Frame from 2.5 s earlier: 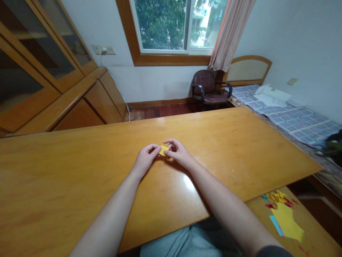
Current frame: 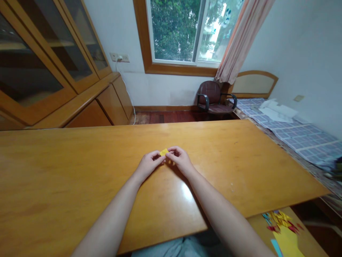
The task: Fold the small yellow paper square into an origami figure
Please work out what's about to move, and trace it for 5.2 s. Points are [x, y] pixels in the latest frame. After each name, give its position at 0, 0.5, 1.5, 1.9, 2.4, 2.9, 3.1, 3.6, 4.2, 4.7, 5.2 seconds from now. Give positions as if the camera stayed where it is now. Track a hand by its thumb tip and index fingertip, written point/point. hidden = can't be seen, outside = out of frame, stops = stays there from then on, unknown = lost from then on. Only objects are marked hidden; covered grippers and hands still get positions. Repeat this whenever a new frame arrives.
left hand: [166, 158]/[164, 161] [166, 159]/[164, 163] [164, 158]/[163, 161] [163, 158]/[161, 161] [162, 158]/[160, 161] [163, 158]/[161, 161] [163, 158]/[161, 160] [159, 153]/[158, 156] stops

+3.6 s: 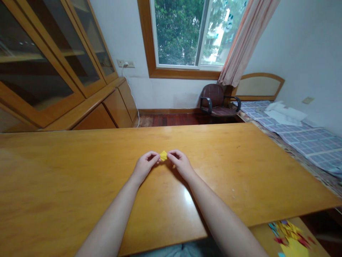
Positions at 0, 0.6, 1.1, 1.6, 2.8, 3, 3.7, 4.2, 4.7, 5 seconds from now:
left hand: [160, 156]/[159, 159] [160, 155]/[158, 157] [160, 156]/[159, 157] [161, 156]/[160, 157] [161, 157]/[160, 153] [162, 159]/[161, 156] [162, 158]/[161, 162] [163, 162]/[160, 168] [163, 161]/[160, 165] [162, 160]/[159, 164]
right hand: [168, 155]/[168, 157] [170, 154]/[168, 152] [168, 155]/[167, 152] [168, 159]/[167, 156] [167, 159]/[165, 153] [167, 158]/[166, 157] [166, 157]/[167, 159] [167, 158]/[168, 155] [166, 159]/[168, 155] [165, 161]/[167, 158]

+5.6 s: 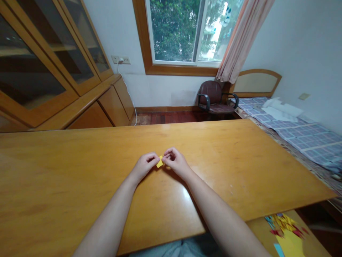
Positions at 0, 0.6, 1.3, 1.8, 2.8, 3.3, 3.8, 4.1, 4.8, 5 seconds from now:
small folded yellow paper: [160, 162] [160, 161] [160, 159] [160, 158] [160, 155] stops
left hand: [161, 159]/[157, 166] [160, 159]/[158, 166] [161, 159]/[159, 165] [160, 158]/[158, 163] [159, 157]/[158, 161] [157, 154]/[157, 160] [158, 155]/[158, 160] [158, 154]/[159, 159] [158, 153]/[159, 151] [157, 153]/[158, 149]

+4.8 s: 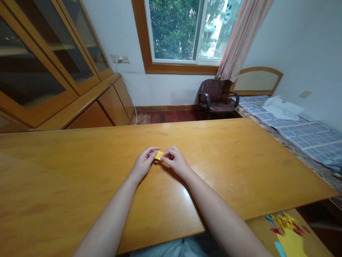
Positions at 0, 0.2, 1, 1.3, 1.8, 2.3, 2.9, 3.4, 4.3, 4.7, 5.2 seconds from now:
left hand: [158, 153]/[159, 150] [157, 152]/[159, 149] [160, 155]/[161, 150] [161, 156]/[160, 150] [161, 158]/[161, 150] [161, 158]/[161, 151] [160, 157]/[160, 151] [160, 156]/[161, 157] [160, 156]/[159, 152] stops
right hand: [162, 159]/[163, 159] [163, 158]/[162, 156] [163, 157]/[163, 156] [165, 154]/[166, 154] [165, 155]/[163, 154] [167, 155]/[162, 155] [164, 156]/[163, 158] [166, 154]/[166, 155] stops

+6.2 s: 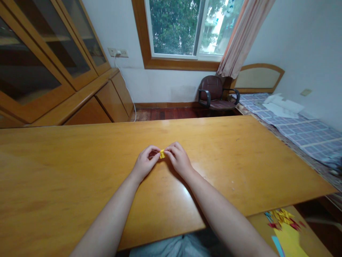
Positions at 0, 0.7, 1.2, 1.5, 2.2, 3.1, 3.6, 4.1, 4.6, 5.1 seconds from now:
right hand: [166, 151]/[164, 153] [165, 152]/[163, 153] [166, 152]/[164, 153] [165, 152]/[164, 152] [163, 155]/[163, 153] [166, 153]/[165, 153] [167, 154]/[166, 146] [167, 154]/[166, 149] [166, 155]/[163, 152] [167, 154]/[164, 152]

